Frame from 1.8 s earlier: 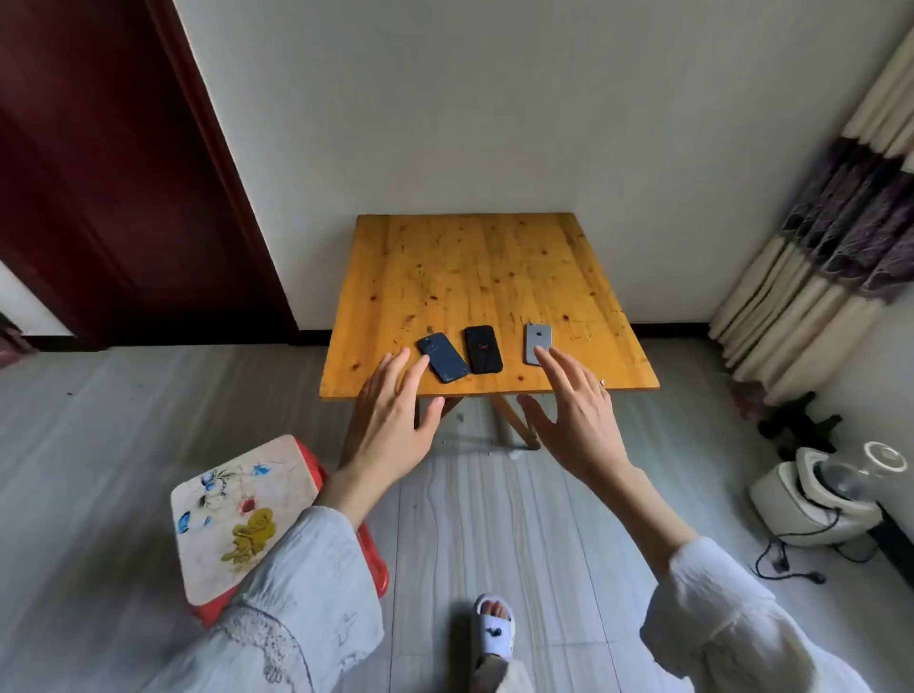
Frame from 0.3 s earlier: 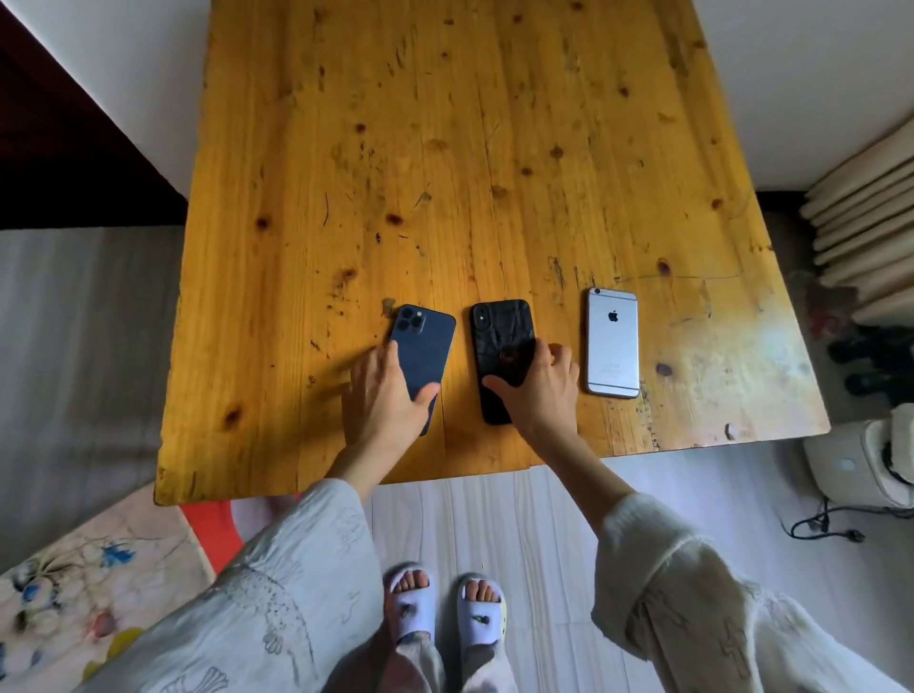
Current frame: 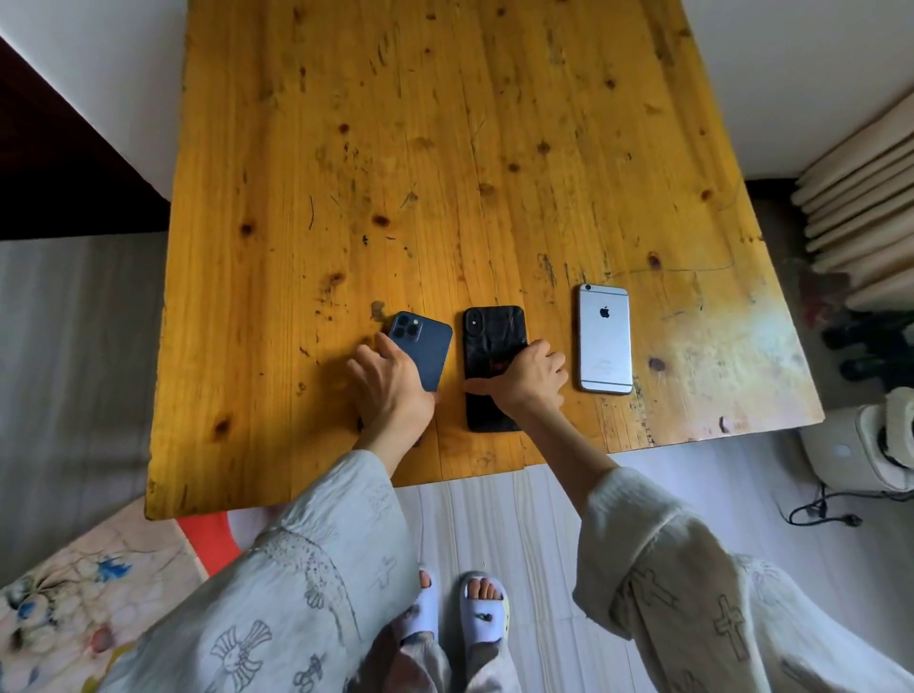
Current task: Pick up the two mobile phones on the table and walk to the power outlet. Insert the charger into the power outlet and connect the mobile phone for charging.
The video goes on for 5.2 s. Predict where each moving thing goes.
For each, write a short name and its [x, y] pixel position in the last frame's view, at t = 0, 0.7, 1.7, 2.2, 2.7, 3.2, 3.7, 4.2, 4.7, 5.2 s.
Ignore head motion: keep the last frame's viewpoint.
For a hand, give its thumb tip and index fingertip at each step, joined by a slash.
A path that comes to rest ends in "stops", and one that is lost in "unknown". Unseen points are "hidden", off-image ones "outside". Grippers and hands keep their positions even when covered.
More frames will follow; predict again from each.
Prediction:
blue smartphone: [413, 366] [569, 456] hidden hidden hidden hidden hidden hidden hidden hidden
black smartphone with spider case: [496, 366] [752, 549] hidden hidden hidden hidden hidden hidden hidden hidden
left hand: [436, 395]/[378, 340] [569, 440]/[557, 410] unknown
right hand: [465, 381]/[529, 355] [759, 549]/[774, 550] unknown

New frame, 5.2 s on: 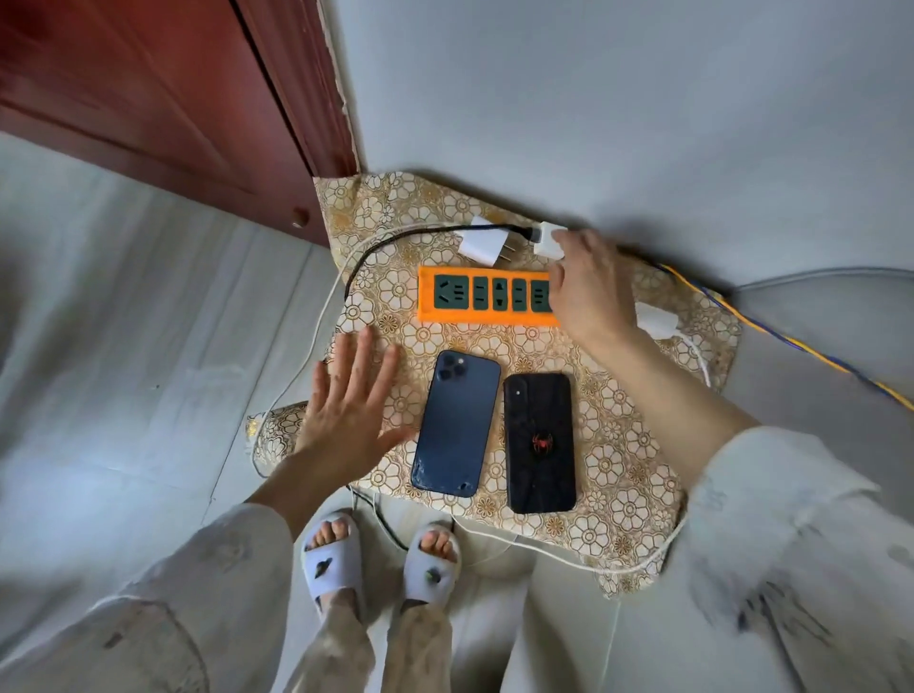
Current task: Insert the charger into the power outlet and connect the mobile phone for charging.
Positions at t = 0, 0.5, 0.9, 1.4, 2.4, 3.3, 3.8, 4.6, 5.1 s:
small white charger plug: [551, 240] [540, 225] [479, 269] [467, 285] [464, 288] stops
black multi-head charging cable: [364, 257] [372, 239] [367, 266] [359, 294] [341, 318] [284, 435] [111, 495] outside outside
left hand: [416, 428]/[391, 341] [415, 424]/[386, 344] [417, 422]/[382, 340] [415, 426]/[384, 342] [334, 324]/[334, 326] [220, 472]/[233, 463] [70, 566]/[80, 601] outside outside
right hand: [559, 260]/[559, 229] [526, 232]/[543, 214] [474, 282]/[469, 251] [464, 302]/[457, 260] [457, 323]/[471, 281] [299, 427]/[270, 423] [201, 633]/[207, 536] outside outside

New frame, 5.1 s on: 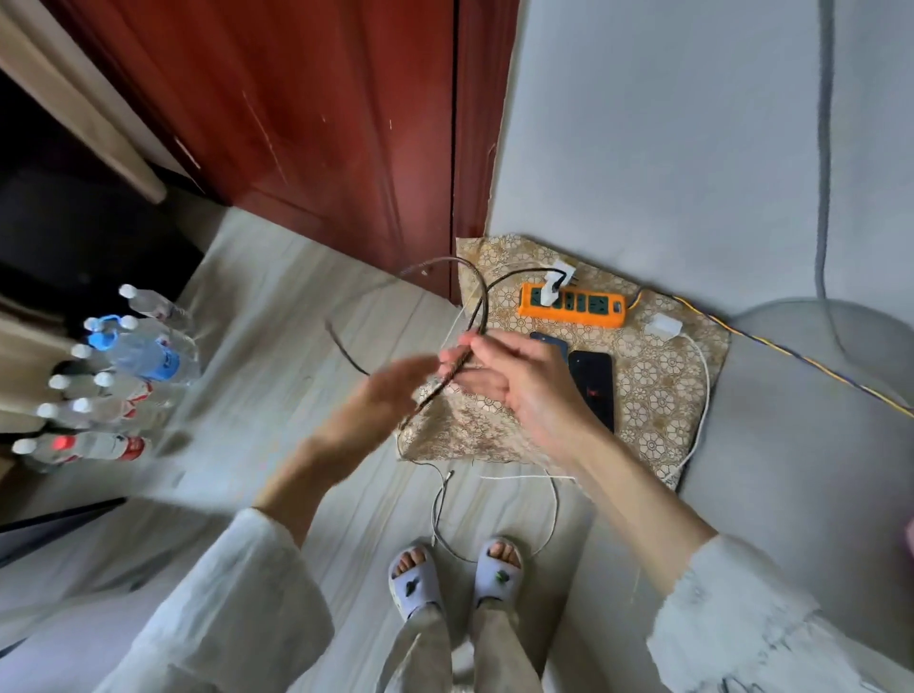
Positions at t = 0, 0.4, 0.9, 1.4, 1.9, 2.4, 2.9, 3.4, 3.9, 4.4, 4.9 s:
blue smartphone: [548, 347] [548, 347] [548, 347] [548, 347] [548, 347] [548, 347] [548, 347] [548, 347] [548, 347] [548, 347] [544, 371]
black multi-head charging cable: [468, 351] [419, 330] [488, 345] [440, 402] [498, 444] [526, 465] [550, 479] [556, 458] [564, 474] [554, 484] [575, 479]
left hand: [424, 404]/[448, 367] [407, 309]/[431, 325] [452, 443]/[466, 406] [373, 364]/[390, 368] [490, 466]/[491, 427] [502, 480]/[516, 497] [487, 446]/[491, 449] [520, 392]/[529, 402] [514, 406]/[524, 401] [491, 410]/[485, 401] [554, 391]/[506, 366]
right hand: [472, 347]/[453, 343] [454, 384]/[439, 372] [491, 328]/[474, 329] [514, 472]/[511, 487] [516, 448]/[509, 440] [584, 437]/[571, 425] [553, 415]/[547, 409] [536, 430]/[531, 427] [570, 417]/[560, 412] [552, 445]/[544, 451] [552, 432]/[553, 440]

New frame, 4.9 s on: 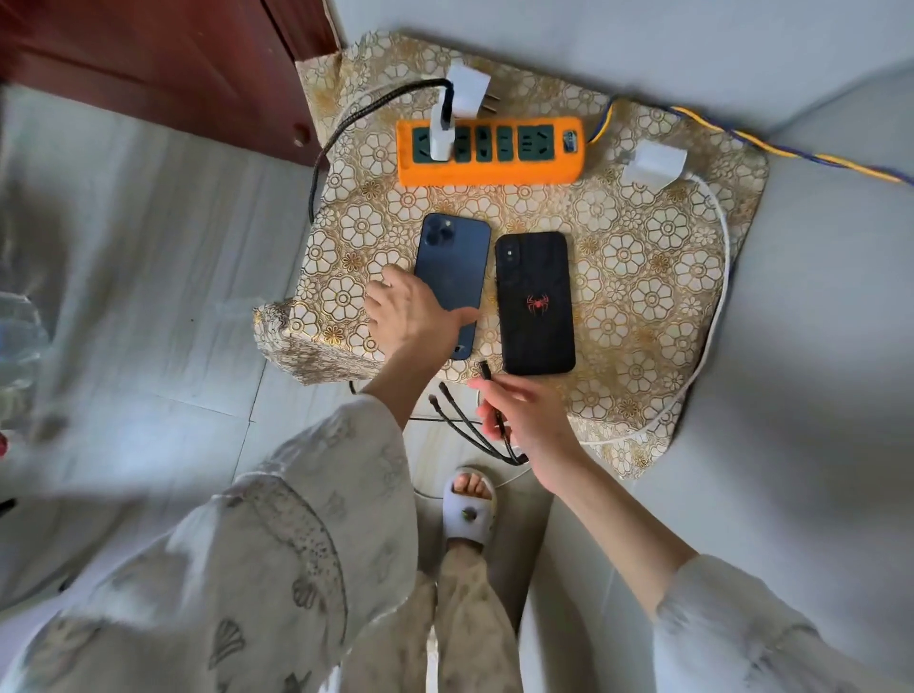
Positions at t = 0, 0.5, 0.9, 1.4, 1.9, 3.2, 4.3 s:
blue smartphone: [450, 281] [447, 288] [403, 294] [376, 303] [366, 294] [342, 283] [344, 280]
black multi-head charging cable: [511, 457] [495, 469] [448, 419] [441, 412] [443, 418] [451, 436] [393, 367]
left hand: [476, 310]/[396, 280] [433, 289]/[420, 290] [392, 310]/[397, 311] [378, 320]/[388, 317] [367, 314]/[377, 309] [335, 308]/[334, 300] [308, 310]/[322, 276]
right hand: [472, 382]/[473, 399] [454, 388]/[449, 394] [444, 373]/[431, 367] [421, 358]/[419, 336] [422, 352]/[405, 338] [403, 370]/[390, 386] [385, 299]/[392, 314]

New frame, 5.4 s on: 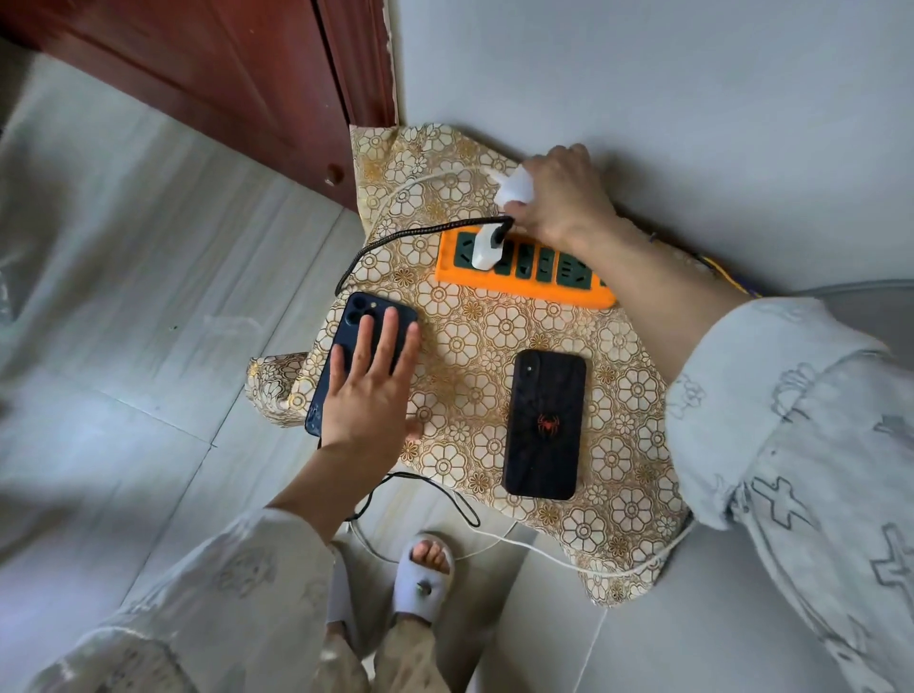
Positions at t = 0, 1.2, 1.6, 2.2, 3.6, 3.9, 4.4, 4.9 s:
larger white charger plug: [517, 189] [532, 253] stops
white charging cable: [400, 190] [420, 199] [396, 204] [336, 249] [129, 328] [392, 393] [357, 565] [424, 576]
left hand: [426, 421]/[409, 314] [426, 419]/[407, 312] [331, 273]/[344, 246] [323, 263]/[323, 265] unknown
right hand: [507, 201]/[527, 175] [522, 273]/[530, 219] [523, 273]/[527, 221] [516, 279]/[530, 216] outside outside [440, 680]/outside [488, 615]/[471, 629]

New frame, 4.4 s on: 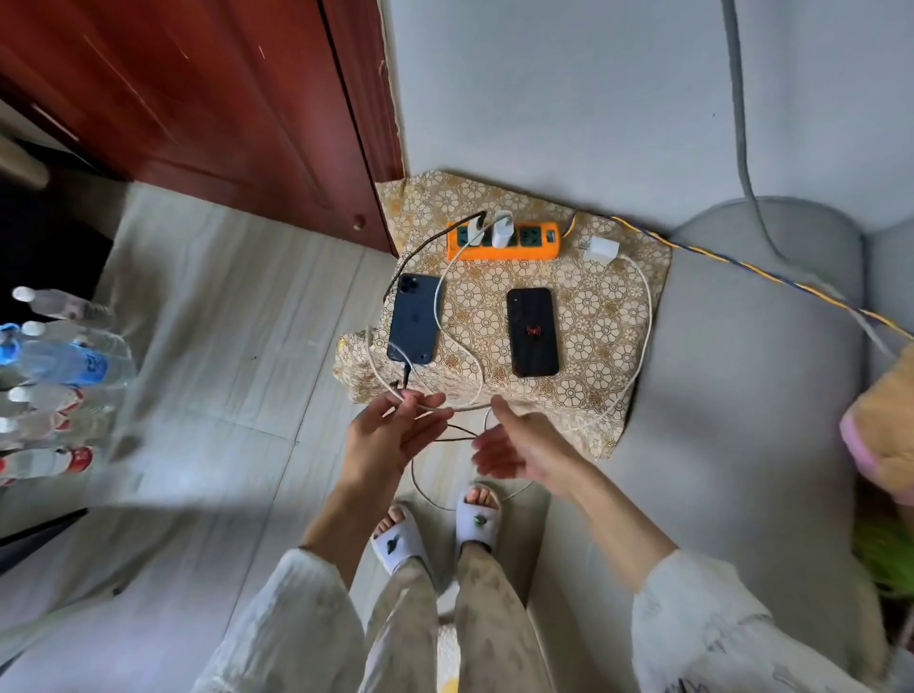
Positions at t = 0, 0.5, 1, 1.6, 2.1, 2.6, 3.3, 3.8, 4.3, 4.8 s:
black smartphone with spider case: [533, 332] [533, 332] [533, 332] [530, 329] [512, 336] [503, 339] [501, 345] [535, 351] [504, 336] [465, 325]
white charging cable: [436, 409] [483, 414] [510, 411] [478, 359] [469, 364] [468, 365] [457, 365] [441, 343] [417, 372] [363, 318]
left hand: [413, 394]/[426, 402] [446, 420]/[464, 420] [492, 333]/[468, 320] [473, 354]/[479, 358] [471, 371]/[476, 373] [469, 371]/[473, 370] [459, 378]/[467, 387] [446, 344]/[418, 311] [412, 384]/[416, 389] [356, 319]/[353, 324]
right hand: [488, 399]/[473, 447] [505, 373]/[497, 375] [516, 372]/[508, 380] [507, 332]/[557, 315] [495, 326]/[506, 338] [486, 320]/[496, 340] [478, 334]/[489, 349] [511, 352]/[526, 354] [479, 338]/[496, 340] [434, 328]/[493, 319]

